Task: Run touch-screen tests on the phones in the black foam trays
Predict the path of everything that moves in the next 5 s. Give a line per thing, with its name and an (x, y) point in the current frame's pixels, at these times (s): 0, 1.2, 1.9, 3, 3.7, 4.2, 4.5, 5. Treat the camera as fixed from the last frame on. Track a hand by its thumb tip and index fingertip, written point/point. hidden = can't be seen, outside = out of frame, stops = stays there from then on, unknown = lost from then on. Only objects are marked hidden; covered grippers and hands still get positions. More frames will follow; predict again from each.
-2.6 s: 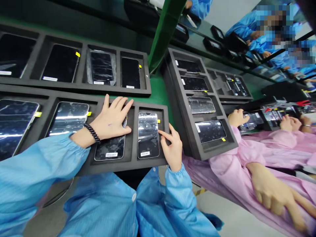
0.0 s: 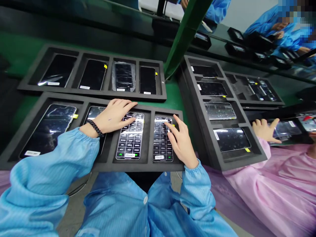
left hand: (135, 118)/(137, 104) (131, 109)/(135, 104) (131, 109)/(135, 104) (130, 109)/(135, 103) (131, 109)/(136, 104) (130, 105)/(134, 102) (118, 90)/(122, 93) (121, 94)/(125, 100)
right hand: (169, 132)/(163, 123) (160, 126)/(156, 120) (165, 138)/(161, 130) (164, 156)/(160, 146) (177, 165)/(170, 161) (166, 161)/(156, 150) (134, 131)/(130, 121) (137, 125)/(134, 119)

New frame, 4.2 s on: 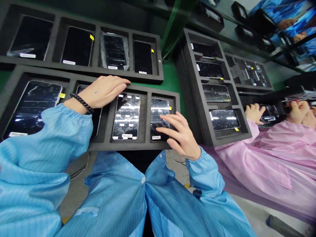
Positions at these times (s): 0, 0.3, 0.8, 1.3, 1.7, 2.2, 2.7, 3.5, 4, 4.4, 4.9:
left hand: (125, 84)/(129, 83) (111, 66)/(116, 72) (115, 72)/(119, 80) (116, 73)/(119, 80) (114, 73)/(119, 80) (115, 74)/(120, 80) (114, 73)/(119, 80) (115, 73)/(121, 79) (115, 74)/(119, 77) stops
right hand: (165, 139)/(155, 131) (131, 110)/(127, 102) (134, 106)/(131, 101) (133, 118)/(128, 110) (129, 127)/(123, 119) (140, 135)/(138, 131) (126, 151)/(120, 143) (137, 153)/(131, 145) unknown

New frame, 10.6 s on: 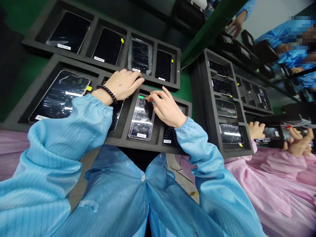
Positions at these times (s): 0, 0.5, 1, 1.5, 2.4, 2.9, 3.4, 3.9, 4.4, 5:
right hand: (156, 105)/(147, 103) (165, 111)/(156, 109) (164, 125)/(152, 120) (162, 149)/(148, 148) (148, 141)/(131, 140) (160, 145)/(144, 143) (166, 142)/(151, 141) (162, 144)/(148, 142) (163, 133)/(147, 128) (151, 108)/(139, 102)

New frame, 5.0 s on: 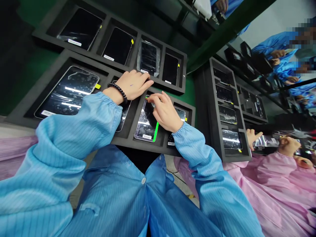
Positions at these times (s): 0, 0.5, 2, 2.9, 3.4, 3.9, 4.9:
left hand: (151, 82)/(149, 80) (152, 81)/(149, 81) (152, 82)/(150, 79) (152, 81)/(149, 79) (150, 83)/(147, 80) (146, 84)/(145, 82) (146, 89)/(140, 88)
right hand: (157, 110)/(146, 103) (152, 142)/(135, 137) (171, 151)/(153, 144) (154, 137)/(137, 130) (181, 154)/(167, 153) (226, 155)/(215, 151) (186, 138)/(179, 126)

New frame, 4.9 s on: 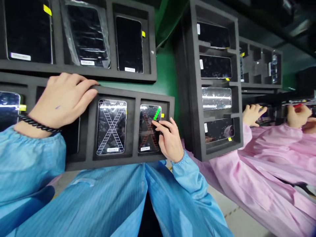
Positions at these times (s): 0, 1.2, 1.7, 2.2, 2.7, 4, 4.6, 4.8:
left hand: (94, 91)/(96, 84) (96, 90)/(98, 84) (97, 91)/(97, 83) (96, 89)/(96, 83) (95, 91)/(98, 84) (97, 80)/(97, 84) stops
right hand: (162, 136)/(151, 126) (154, 158)/(142, 158) (153, 120)/(140, 108) (158, 135)/(144, 122) (165, 153)/(151, 141) (151, 125)/(133, 112) (171, 123)/(158, 111) (169, 129)/(155, 115)

